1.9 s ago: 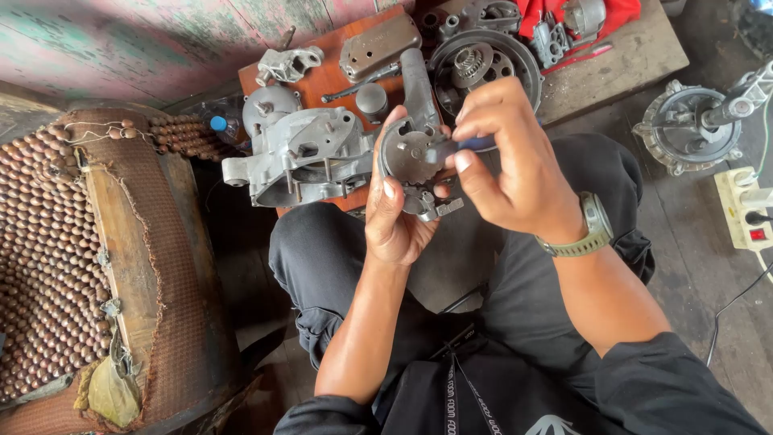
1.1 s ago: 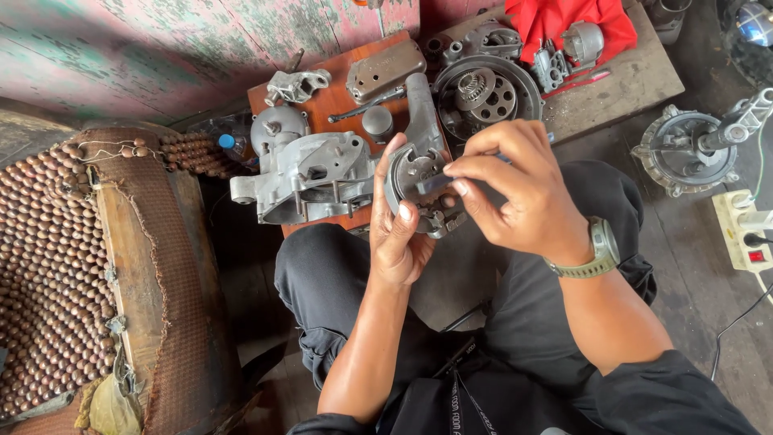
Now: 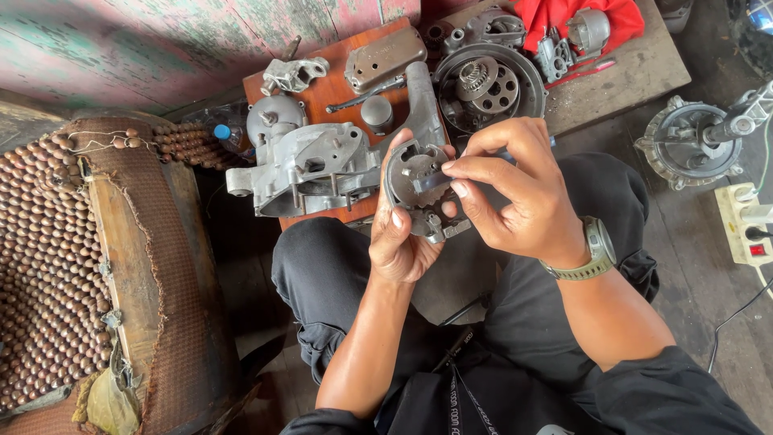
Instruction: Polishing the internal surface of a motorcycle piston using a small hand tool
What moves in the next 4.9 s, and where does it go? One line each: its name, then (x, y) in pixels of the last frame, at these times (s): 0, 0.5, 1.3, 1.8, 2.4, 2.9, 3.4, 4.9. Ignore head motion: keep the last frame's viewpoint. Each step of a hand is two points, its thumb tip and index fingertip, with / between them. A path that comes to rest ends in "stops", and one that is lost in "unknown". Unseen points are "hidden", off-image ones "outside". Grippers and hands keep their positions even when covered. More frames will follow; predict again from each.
thin blue hand tool: (484, 163) (484, 166) (488, 164) (495, 159) (503, 151) (505, 153) (497, 166) (503, 162)
left hand: (401, 216)/(406, 136) (402, 213)/(407, 134) (406, 207)/(404, 132) (406, 207)/(403, 133) (414, 203)/(406, 129) (421, 210)/(406, 125) (424, 215)/(409, 128) (439, 221)/(408, 130)
right hand: (460, 176)/(450, 168) (458, 179)/(446, 173) (459, 181)/(445, 175) (465, 173)/(451, 170) (472, 166)/(460, 164) (478, 168)/(457, 169) (471, 179)/(448, 180) (478, 178)/(453, 178)

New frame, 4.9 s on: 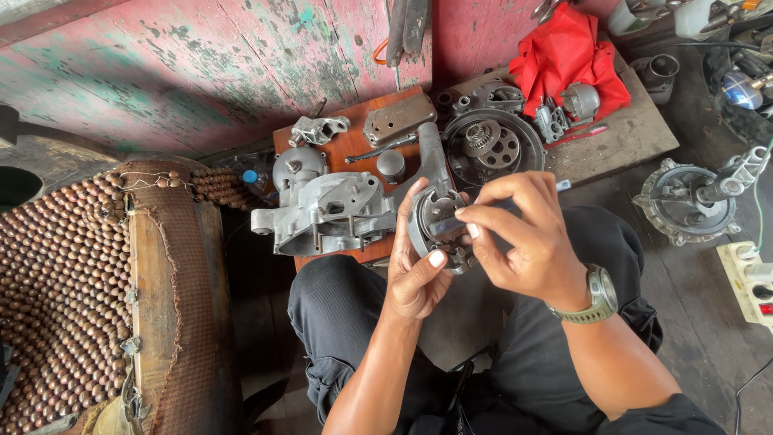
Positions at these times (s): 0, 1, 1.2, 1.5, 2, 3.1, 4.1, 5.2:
left hand: (445, 256)/(420, 179) (443, 259)/(420, 181) (444, 259)/(421, 180) (445, 260)/(422, 182) (443, 262)/(422, 182) (443, 265)/(422, 185) (443, 261)/(426, 185) (441, 261)/(434, 185)

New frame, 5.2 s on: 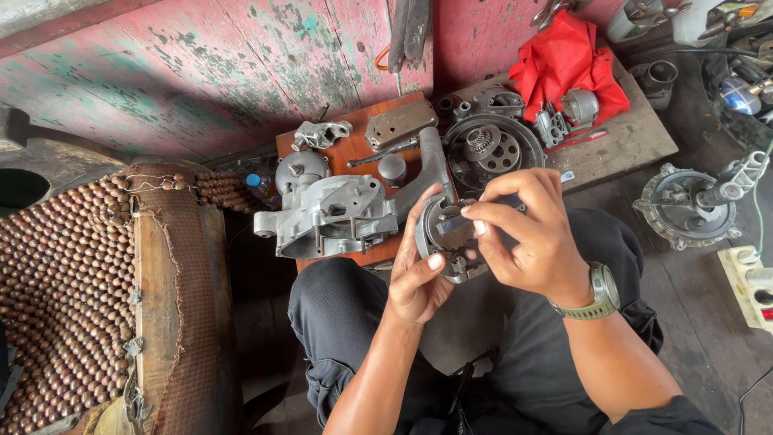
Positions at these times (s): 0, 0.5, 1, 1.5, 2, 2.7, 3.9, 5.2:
thin blue hand tool: (505, 202) (503, 203) (496, 205) (500, 196) (497, 196) (498, 189) (500, 187) (492, 190)
left hand: (441, 261)/(434, 187) (443, 260)/(432, 191) (434, 252)/(431, 190) (433, 249)/(427, 185) (433, 247)/(423, 183) (432, 248)/(422, 181) (430, 247)/(432, 190) (420, 239)/(430, 190)

